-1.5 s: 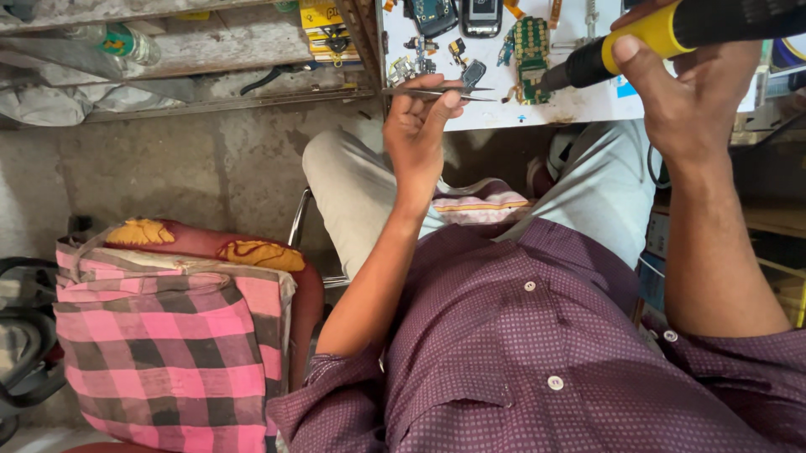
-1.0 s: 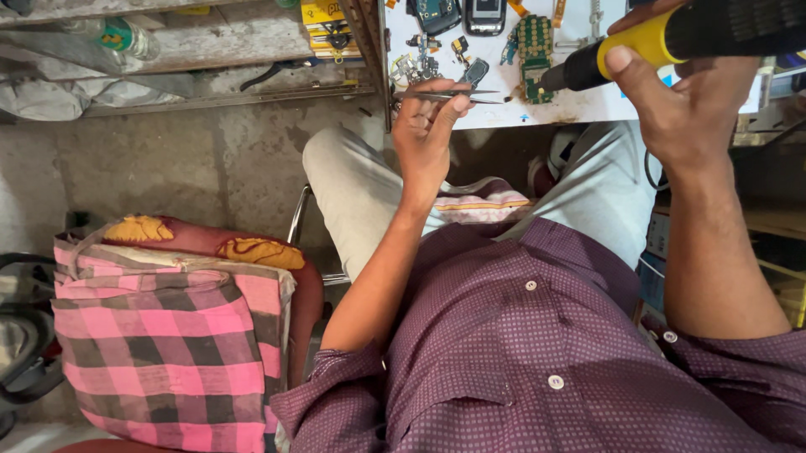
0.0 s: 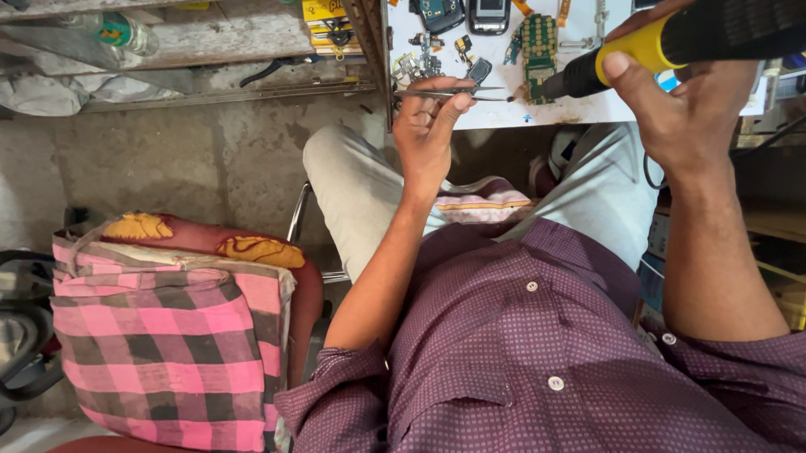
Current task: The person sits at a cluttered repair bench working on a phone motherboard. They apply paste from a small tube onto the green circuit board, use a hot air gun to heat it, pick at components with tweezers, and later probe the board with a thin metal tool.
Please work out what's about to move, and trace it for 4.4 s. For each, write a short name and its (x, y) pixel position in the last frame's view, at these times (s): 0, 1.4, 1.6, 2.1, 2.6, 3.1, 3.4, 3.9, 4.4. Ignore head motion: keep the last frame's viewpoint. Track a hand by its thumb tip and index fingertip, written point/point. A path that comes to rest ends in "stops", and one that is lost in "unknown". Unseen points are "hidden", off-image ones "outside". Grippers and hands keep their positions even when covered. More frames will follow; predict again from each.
right hand: (616, 66)/(648, 35) (627, 51)/(659, 28) (627, 57)/(658, 26) (624, 56)/(647, 33) (622, 58)/(643, 35) (618, 55)/(643, 34) (620, 60)/(644, 35) (627, 65)/(656, 39) (628, 70)/(662, 41)

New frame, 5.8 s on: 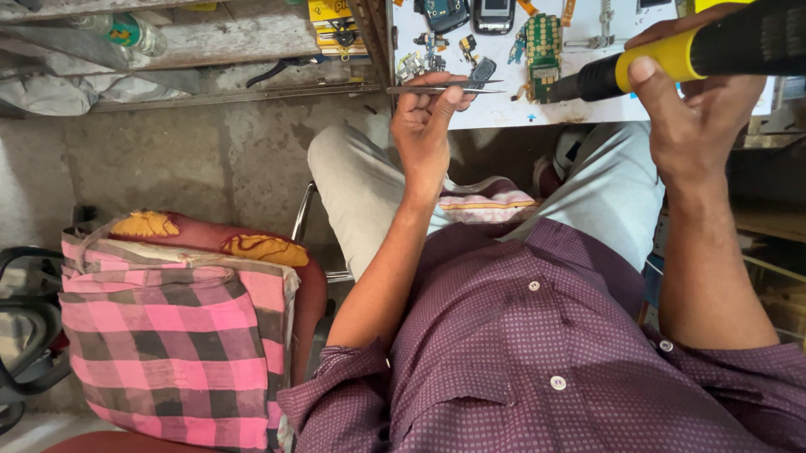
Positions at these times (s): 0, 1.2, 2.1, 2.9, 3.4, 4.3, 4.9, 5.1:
yellow and black hot air gun: (662, 60) (660, 42) (661, 43) (665, 56) stops
metal tweezers: (445, 88) (447, 88) (446, 87) (447, 86) (449, 87) (465, 64) (474, 63) (477, 64)
left hand: (454, 91)/(445, 76) (455, 91)/(446, 74) (455, 91)/(446, 74) (456, 90)/(447, 75) (457, 90)/(450, 75) (480, 60)/(470, 55) (493, 63)/(481, 58) (496, 63)/(484, 60)

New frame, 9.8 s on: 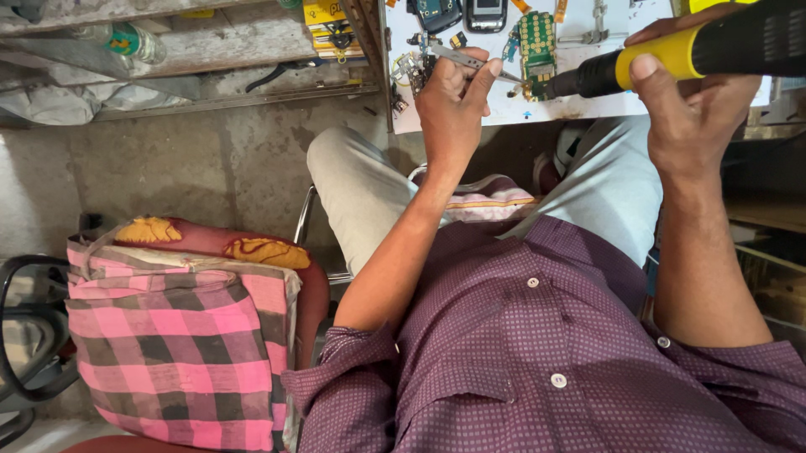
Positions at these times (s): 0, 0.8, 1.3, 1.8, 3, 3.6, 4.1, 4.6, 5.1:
yellow and black hot air gun: (662, 58) (661, 64) (737, 61) (777, 78) hidden hidden (802, 281) outside outside
metal tweezers: (476, 64) (478, 68) (459, 63) (459, 57) (432, 70) (432, 6) (441, 33) stops
small orange flex connector: (518, 89) (520, 93) (504, 88) stops
left hand: (495, 64)/(486, 58) (495, 68)/(485, 62) (474, 61)/(463, 56) (474, 60)/(464, 54) (432, 76)/(420, 64) (438, 65)/(437, 19) (435, 62)/(426, 23) outside/(781, 183) outside
right hand: (638, 64)/(671, 39) (635, 69)/(666, 46) (727, 67)/(750, 36) outside/(774, 141) unknown

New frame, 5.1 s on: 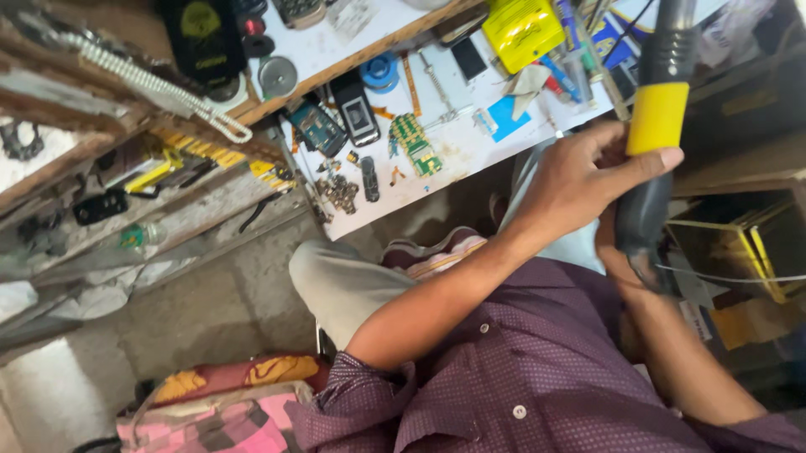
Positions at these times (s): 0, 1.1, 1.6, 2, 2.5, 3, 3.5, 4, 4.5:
yellow and black hot air gun: (659, 120) outside hidden hidden hidden hidden hidden hidden hidden
left hand: (676, 159)/(655, 144) (542, 245)/(545, 218) (371, 272)/(372, 264) (317, 276)/(313, 270) (315, 274)/(309, 267) (314, 267)/(310, 260) (313, 271)/(310, 264) (303, 284)/(293, 281) (309, 225)/(300, 217)
right hand: (605, 189)/(642, 154) outside unknown

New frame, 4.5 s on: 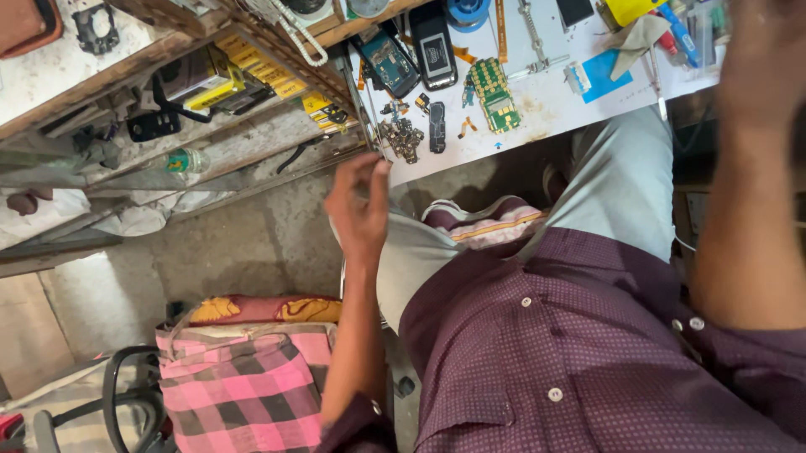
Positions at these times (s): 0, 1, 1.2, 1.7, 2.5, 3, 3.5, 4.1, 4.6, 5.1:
green phone circuit board: (494, 96) (499, 99) (500, 101) (502, 97) (511, 89) (516, 85) (515, 89) (514, 82) stops
left hand: (383, 168)/(375, 159) (486, 78)/(506, 69) (486, 78)/(507, 70) (487, 74)/(510, 65) (492, 98)/(501, 61) (500, 107)/(498, 67) (501, 112)/(496, 73) (501, 105)/(492, 69) stops

